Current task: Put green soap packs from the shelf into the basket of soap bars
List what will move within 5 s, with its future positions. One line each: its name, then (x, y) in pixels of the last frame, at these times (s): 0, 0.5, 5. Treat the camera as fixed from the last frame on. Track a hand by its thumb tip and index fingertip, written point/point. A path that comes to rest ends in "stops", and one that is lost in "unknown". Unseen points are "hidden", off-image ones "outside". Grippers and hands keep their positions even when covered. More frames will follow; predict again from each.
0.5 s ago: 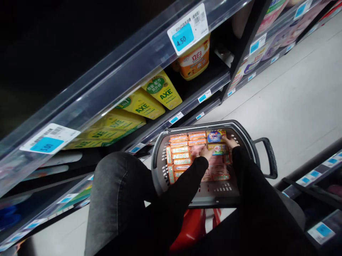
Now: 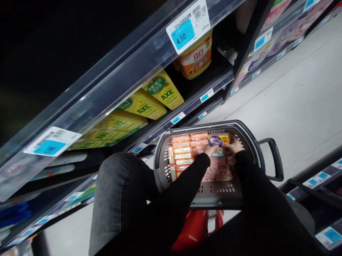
right hand: (220, 143)/(225, 135) (229, 145)/(224, 133) (226, 148)/(227, 149)

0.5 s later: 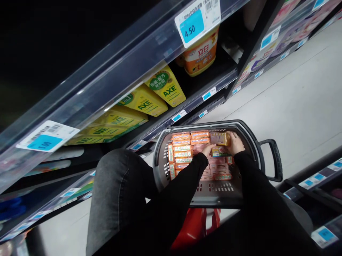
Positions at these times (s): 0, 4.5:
right hand: (229, 145)/(225, 133) (226, 148)/(226, 149)

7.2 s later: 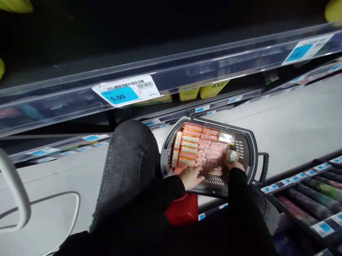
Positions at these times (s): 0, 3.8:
left hand: (203, 178)/(203, 172) (192, 176)/(191, 169)

